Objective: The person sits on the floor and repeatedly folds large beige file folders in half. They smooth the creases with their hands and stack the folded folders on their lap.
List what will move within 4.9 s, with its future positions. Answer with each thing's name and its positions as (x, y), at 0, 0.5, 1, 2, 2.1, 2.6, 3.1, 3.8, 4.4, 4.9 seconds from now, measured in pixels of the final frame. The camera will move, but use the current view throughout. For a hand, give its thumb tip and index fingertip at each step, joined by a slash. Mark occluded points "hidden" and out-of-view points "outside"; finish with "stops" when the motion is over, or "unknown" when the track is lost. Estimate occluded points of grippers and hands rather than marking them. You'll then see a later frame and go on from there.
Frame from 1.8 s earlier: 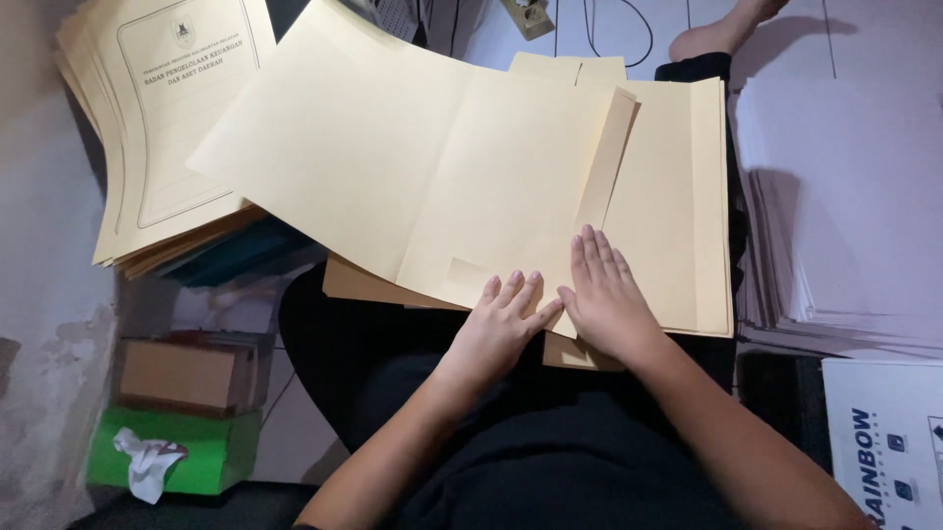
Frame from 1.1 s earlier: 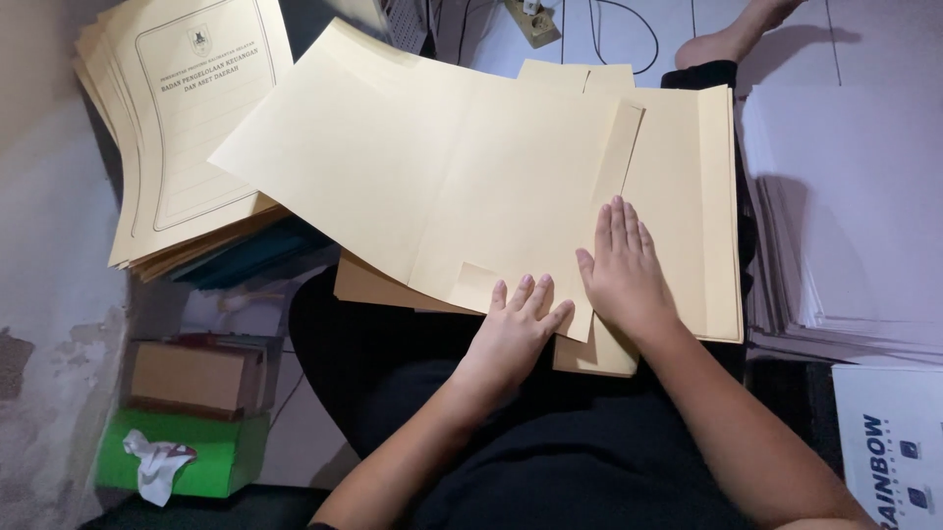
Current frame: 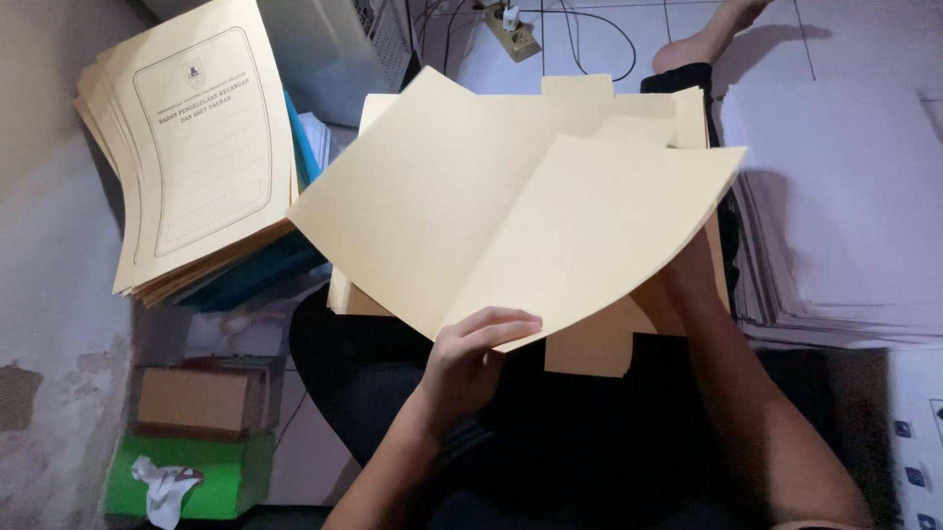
left hand: (502, 334)/(542, 331) (404, 176)/(392, 153) (469, 214)/(466, 201) (470, 216)/(481, 208) (448, 208)/(432, 159) (490, 214)/(492, 186) (456, 196)/(410, 172) (471, 193)/(439, 165) (445, 189)/(404, 170) (447, 190)/(406, 169)
right hand: (688, 216)/(696, 187) (653, 209)/(674, 189) (637, 229)/(649, 197) (607, 220)/(615, 187) (608, 219)/(616, 187) (564, 227)/(571, 192) (555, 148)/(589, 116) (544, 188)/(571, 151) (574, 174)/(603, 140) (522, 255)/(551, 208)

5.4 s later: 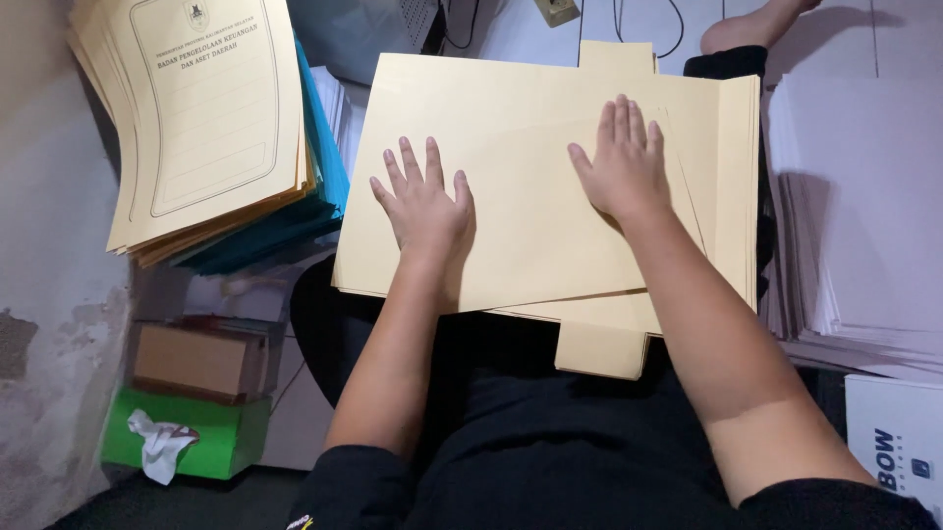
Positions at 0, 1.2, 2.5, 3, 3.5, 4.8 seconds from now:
left hand: (462, 174)/(431, 145) (478, 159)/(439, 133) (464, 162)/(433, 130) (526, 193)/(511, 152) (448, 142)/(424, 115) (457, 157)/(431, 131)
right hand: (571, 145)/(609, 110) (487, 170)/(517, 130) (595, 145)/(636, 105) (572, 232)/(593, 185) (607, 168)/(635, 130) (622, 168)/(647, 134)

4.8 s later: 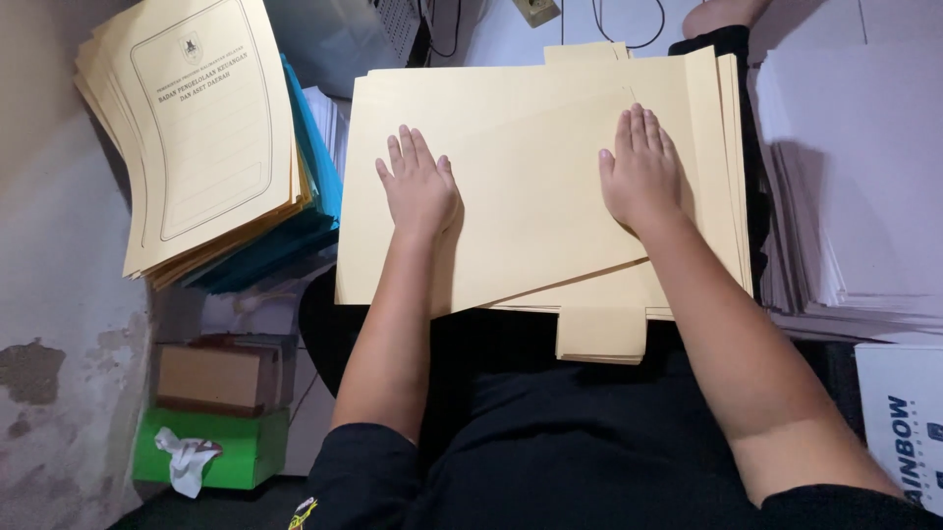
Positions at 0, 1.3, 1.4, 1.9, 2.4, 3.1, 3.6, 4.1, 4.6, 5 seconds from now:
beige file folder: (530, 197) (630, 141) (656, 84) (567, 105) (223, 71) (227, 139) (227, 139) (227, 139) (200, 135) (204, 115)
beige file folder: (523, 85) (523, 85) (523, 85) (523, 85) (523, 85) (523, 85) (533, 169) (539, 187) (546, 188) (518, 147)
left hand: (442, 158)/(416, 136) (478, 312)/(496, 261) (494, 302)/(518, 280) (475, 323)/(490, 273) (276, 217)/(285, 204) (483, 253)/(483, 255) (553, 328)/(553, 260) (377, 153)/(380, 149) (335, 119)/(306, 100) (582, 278)/(591, 237)
right hand: (603, 154)/(626, 118) (706, 189)/(691, 177) (666, 210)/(655, 166) (625, 207)/(631, 190) (563, 212)/(548, 207) (569, 245)/(564, 235) (598, 362)/(585, 293) (600, 348)/(588, 295) (632, 327)/(589, 299) (617, 261)/(617, 257)

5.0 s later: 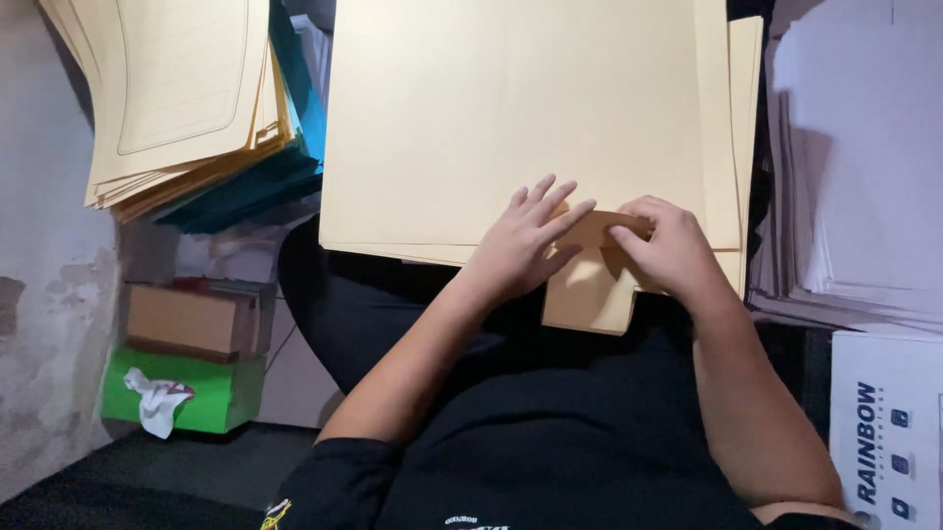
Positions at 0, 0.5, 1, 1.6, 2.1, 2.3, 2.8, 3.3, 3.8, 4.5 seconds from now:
beige file folder: (523, 103) (540, 119) (526, 120) (520, 125) (472, 115) (485, 104) (494, 118) (464, 99) (447, 101) (452, 105)
left hand: (578, 246)/(592, 204) (578, 256)/(576, 207) (551, 241)/(567, 208) (569, 256)/(605, 227) (574, 261)/(602, 226) (585, 274)/(624, 236) (576, 273)/(622, 243) (580, 272)/(619, 243) (579, 272)/(619, 243) (573, 270)/(616, 239)
right hand: (616, 232)/(615, 227) (593, 216)/(618, 174) (637, 211)/(678, 176) (665, 281)/(706, 198) (631, 278)/(629, 217) (615, 270)/(614, 230) (628, 156)/(653, 113) (629, 115)/(652, 77) (620, 157)/(653, 119) (624, 94)/(657, 63)

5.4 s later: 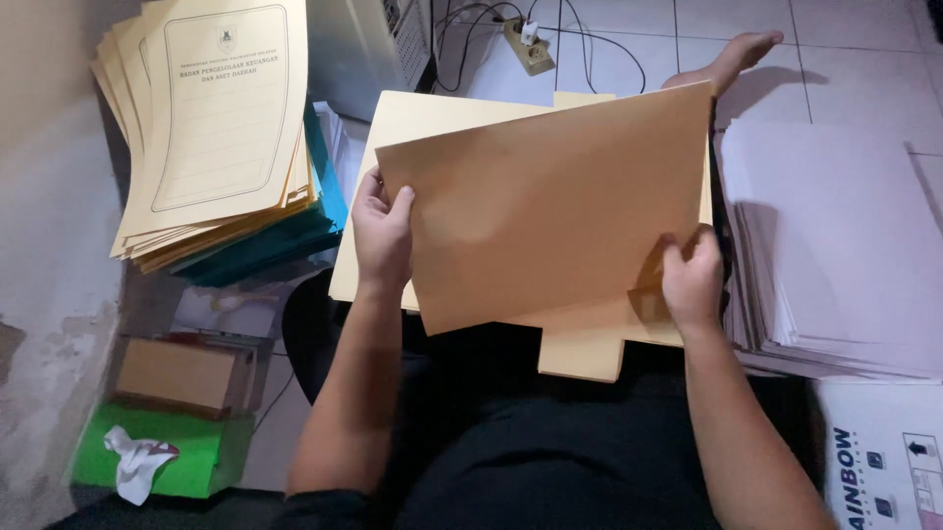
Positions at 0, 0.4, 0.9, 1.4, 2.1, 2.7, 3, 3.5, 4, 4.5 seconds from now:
beige file folder: (545, 211) (530, 231) (533, 230) stops
left hand: (410, 186)/(403, 160) (474, 202)/(451, 174) (491, 203)/(459, 170) (526, 205)/(511, 168) (496, 259)/(473, 226) (467, 188)/(438, 165) (475, 190)/(447, 159) (467, 193)/(433, 165) (451, 189)/(430, 165) (556, 297)/(551, 255)
right hand: (665, 237)/(674, 240) (620, 248)/(631, 218) (534, 179)/(546, 150) (543, 192)/(560, 158) (621, 267)/(647, 233) (537, 187)/(560, 155) (542, 179)/(554, 143) (599, 208)/(631, 178) (526, 177)/(542, 144) (556, 284)/(571, 244)

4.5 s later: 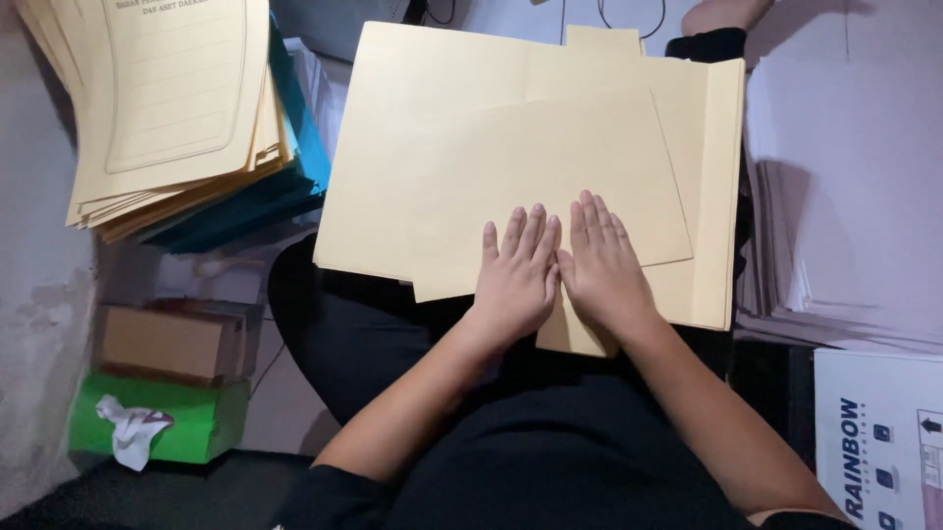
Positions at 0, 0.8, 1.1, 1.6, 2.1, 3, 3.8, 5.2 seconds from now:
beige file folder: (542, 191) (539, 196) (535, 195) (537, 201) (536, 193) (547, 214) (600, 176) (130, 71)
left hand: (558, 268)/(554, 221) (488, 143)/(473, 111) (454, 197)/(432, 157) (497, 243)/(486, 200) (491, 142)/(486, 109) (529, 290)/(502, 233) (450, 310)/(481, 262) (161, 160)/(173, 178)
right hand: (558, 252)/(576, 208) (523, 148)/(539, 105) (620, 179)/(657, 140) (595, 226)/(636, 184) (495, 147)/(525, 109) (628, 237)/(661, 203) (778, 236)/(798, 200) (507, 223)/(500, 210)

